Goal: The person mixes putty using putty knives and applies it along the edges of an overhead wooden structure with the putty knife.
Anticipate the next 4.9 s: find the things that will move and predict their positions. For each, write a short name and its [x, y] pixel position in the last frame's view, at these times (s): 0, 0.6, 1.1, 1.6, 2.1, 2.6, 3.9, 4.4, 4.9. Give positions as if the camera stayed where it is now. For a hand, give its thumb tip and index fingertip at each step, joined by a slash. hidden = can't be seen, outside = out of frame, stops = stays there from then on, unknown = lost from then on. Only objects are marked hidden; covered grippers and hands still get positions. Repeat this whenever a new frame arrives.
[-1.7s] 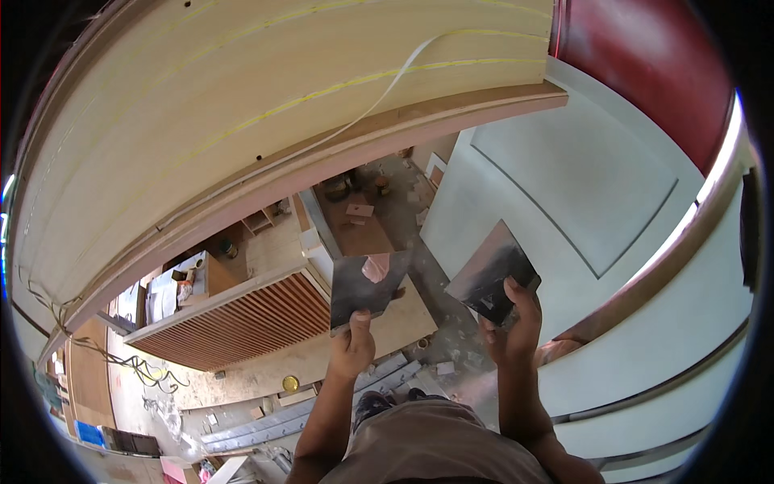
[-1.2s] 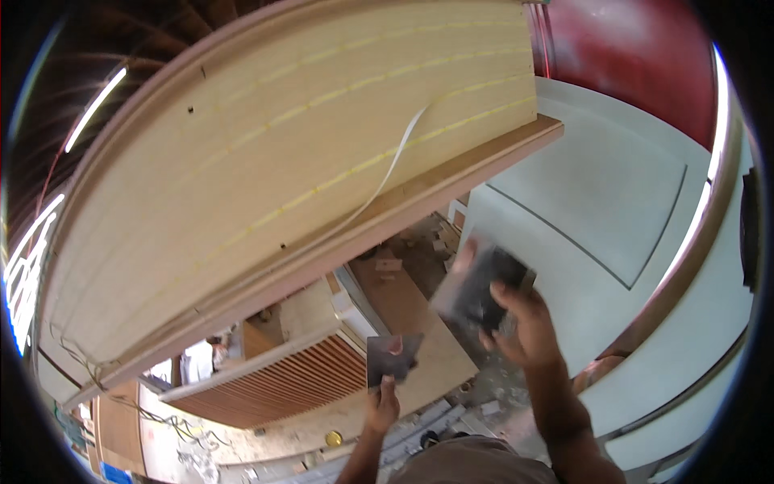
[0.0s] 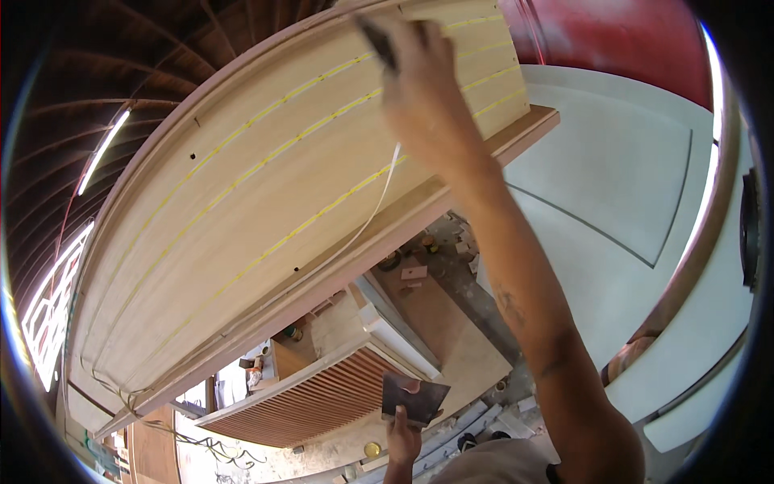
wide metal putty knife: [411, 399] [395, 403] [381, 398] [360, 390] [310, 409] [352, 381] [371, 365] [404, 353] [427, 337]
wide metal putty knife: [379, 42] [386, 330] outside [290, 54] [378, 276] [377, 12] [298, 25] [478, 339] [495, 337]
left hand: [399, 406]/[402, 391] [357, 396]/[382, 380] [339, 390]/[364, 374] [318, 382]/[341, 360] [281, 388]/[281, 344] [315, 374]/[336, 347] [328, 355]/[356, 333] [364, 339]/[391, 321] [411, 352]/[413, 331]
right hand: [395, 73]/[374, 21] [396, 346]/[354, 319] [496, 17]/outside [298, 82]/[283, 34] [409, 303]/[359, 287] [391, 31]/outside [354, 8]/[301, 8] [453, 307]/[476, 306] [508, 323]/[504, 317]

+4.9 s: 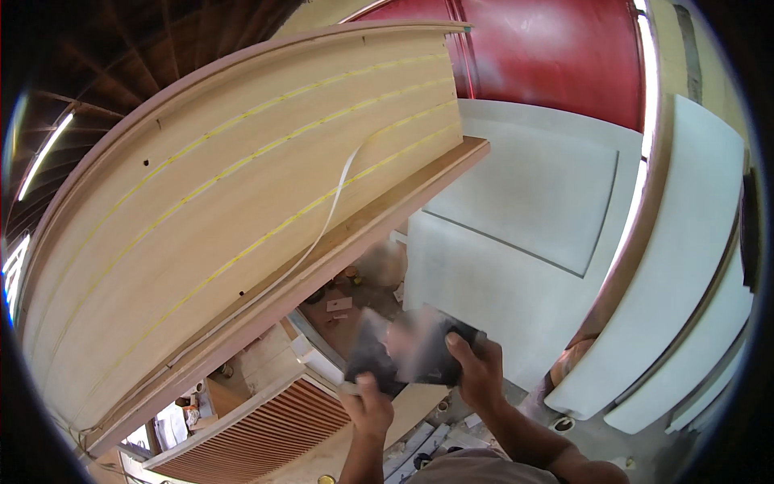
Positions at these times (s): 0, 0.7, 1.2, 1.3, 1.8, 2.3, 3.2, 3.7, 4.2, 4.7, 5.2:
wide metal putty knife: [374, 356] [394, 374] [384, 366] [387, 368] [375, 385] [390, 409] [398, 410] [401, 409] [401, 413] [358, 380] [338, 339]
wide metal putty knife: [440, 347] [435, 329] [423, 380] [435, 366] [457, 266] [397, 45] [437, 35] [448, 28] [473, 33] [346, 54] [412, 227]
left hand: [362, 371]/[359, 352] [355, 359]/[379, 345] [393, 382]/[401, 364] [384, 382]/[393, 365] [365, 393]/[365, 376] [372, 410]/[381, 393] [380, 411]/[389, 398] [381, 411]/[392, 396] [383, 415]/[391, 402] [310, 383]/[345, 365] [303, 325]/[320, 304]
right hand: [451, 333]/[445, 329] [449, 348]/[435, 325] [433, 370]/[425, 355] [443, 361]/[434, 345] [458, 262]/[453, 247] [410, 64]/[402, 28] [441, 53]/[443, 20] [446, 47]/[457, 14] [470, 41]/[474, 23] [364, 76]/[352, 37] [435, 246]/[395, 225]

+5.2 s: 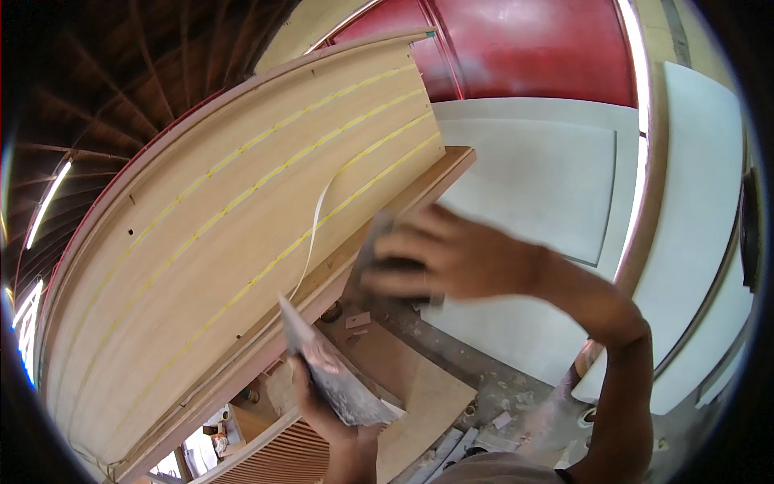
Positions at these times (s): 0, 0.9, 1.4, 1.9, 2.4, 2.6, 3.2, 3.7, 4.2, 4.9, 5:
wide metal putty knife: [333, 375] [321, 387] [299, 409] [323, 397] [257, 329] [296, 410] [318, 398] [306, 397] [334, 398] [379, 390] [365, 385]
wide metal putty knife: [389, 264] [254, 134] [371, 153] [330, 65] [308, 399] [363, 164] [296, 89] [343, 301] [337, 46] [481, 332] [484, 310]
left hand: [295, 366]/[314, 341] [282, 386]/[300, 361] [263, 396]/[281, 363] [275, 391]/[297, 365] [271, 389]/[278, 368] [259, 394]/[271, 362] [271, 397]/[297, 373] [279, 396]/[293, 369] [288, 393]/[315, 364] [342, 374]/[371, 360] [339, 372]/[367, 361]
right hand: [418, 278]/[369, 266] [292, 151]/[261, 107] [406, 168]/[365, 148] [348, 86]/[337, 44] [348, 387]/[284, 400] [392, 176]/[348, 148] [324, 105]/[308, 69] [382, 301]/[329, 300] [368, 45]/[325, 41] [464, 336]/[489, 332] [484, 283]/[487, 287]

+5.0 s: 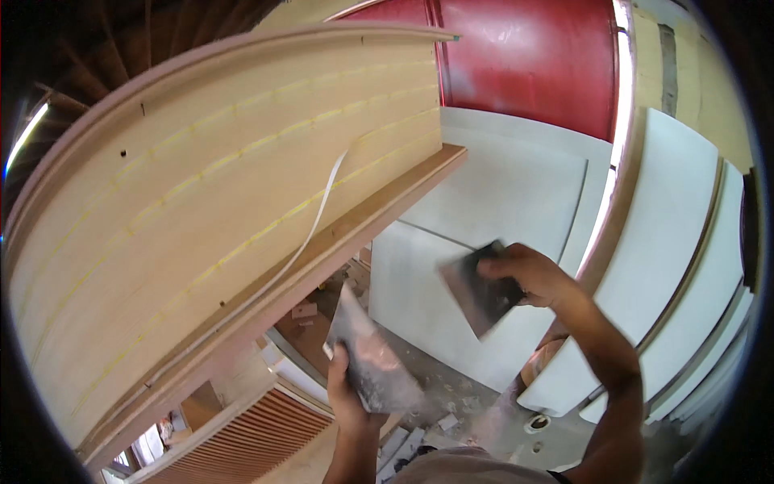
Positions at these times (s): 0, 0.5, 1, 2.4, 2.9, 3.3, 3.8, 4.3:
wide metal putty knife: [369, 357] [380, 348] [391, 354] [376, 363] [354, 403] [333, 424] [353, 417] [370, 405]
wide metal putty knife: [483, 288] [417, 389] [438, 357] [452, 356] [475, 50] [469, 53] [465, 56] [463, 92]
left hand: [342, 342]/[370, 332] [357, 339]/[385, 331] [384, 368]/[385, 362] [375, 375]/[377, 357] [337, 408]/[346, 393] [316, 433]/[322, 418] [337, 430]/[347, 412] [346, 406]/[363, 392]
right hand: [487, 262]/[485, 268] [430, 377]/[421, 360] [450, 348]/[446, 346] [467, 342]/[448, 338] [475, 54]/[481, 37] [467, 52]/[465, 39] [461, 64]/[462, 45] [462, 95]/[456, 73]

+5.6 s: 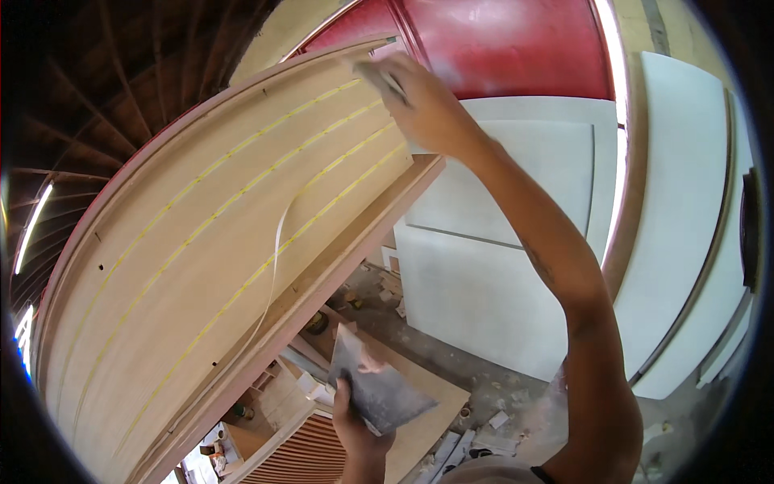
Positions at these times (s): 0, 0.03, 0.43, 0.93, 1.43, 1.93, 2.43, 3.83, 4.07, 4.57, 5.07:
wide metal putty knife: [374, 384] [374, 379] [344, 368] [359, 388] [344, 357] [387, 385] [397, 359] [386, 402] [391, 379] [420, 379] [397, 406]
wide metal putty knife: [381, 81] [386, 101] [403, 237] [387, 39] [372, 343] [417, 23] [416, 168] [418, 74] [425, 317] [477, 174] [425, 45]
left hand: [337, 378]/[358, 356] [337, 372]/[359, 349] [298, 354]/[320, 329] [317, 381]/[342, 355] [312, 356]/[335, 330] [344, 379]/[364, 355] [354, 349]/[380, 330] [354, 396]/[370, 379] [362, 368]/[383, 345] [383, 371]/[402, 353] [365, 399]/[378, 384]
right hand: [392, 90]/[363, 61] [398, 111]/[363, 78] [426, 233]/[382, 223] [391, 57]/[392, 32] [412, 351]/[355, 347] [434, 22]/[411, 18] [392, 152]/[405, 154] [433, 83]/[409, 64] [435, 278]/[403, 262] [477, 164]/[478, 173] [433, 35]/[420, 36]

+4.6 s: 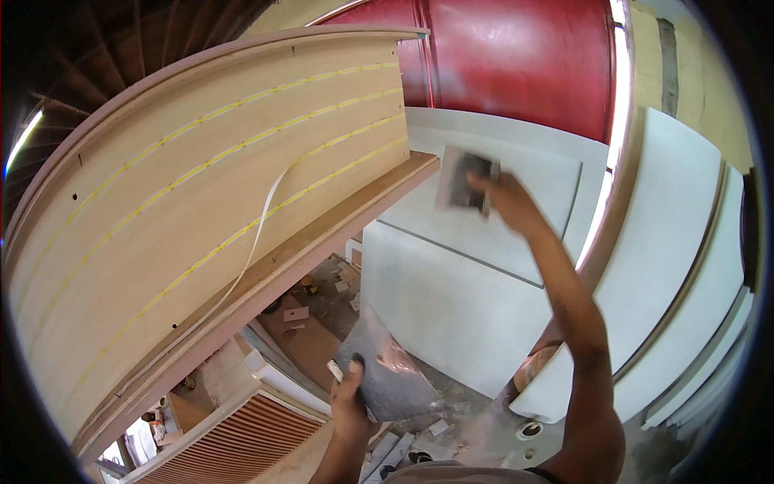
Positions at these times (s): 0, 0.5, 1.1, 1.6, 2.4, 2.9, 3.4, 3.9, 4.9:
wide metal putty knife: [385, 373] [355, 399] [371, 389] [409, 396] [336, 395] [353, 431] [333, 450] [324, 458] [335, 461]
wide metal putty knife: [467, 181] [444, 50] [513, 221] [445, 389] [430, 372] [382, 417] [254, 343] [281, 332] [346, 280]
left hand: [349, 359]/[367, 344] [324, 388]/[336, 373] [338, 376]/[358, 355] [379, 387]/[397, 375] [326, 409]/[337, 393] [352, 450]/[351, 421] [336, 464]/[341, 460] [325, 466]/[332, 461] [344, 471]/[337, 461]
right hand: [469, 172]/[467, 181] [454, 42]/[441, 40] [479, 233]/[483, 216] [433, 398]/[428, 378] [447, 368]/[438, 369] [387, 409]/[374, 400] [258, 356]/[245, 319] [278, 358]/[258, 315] [346, 302]/[344, 255]

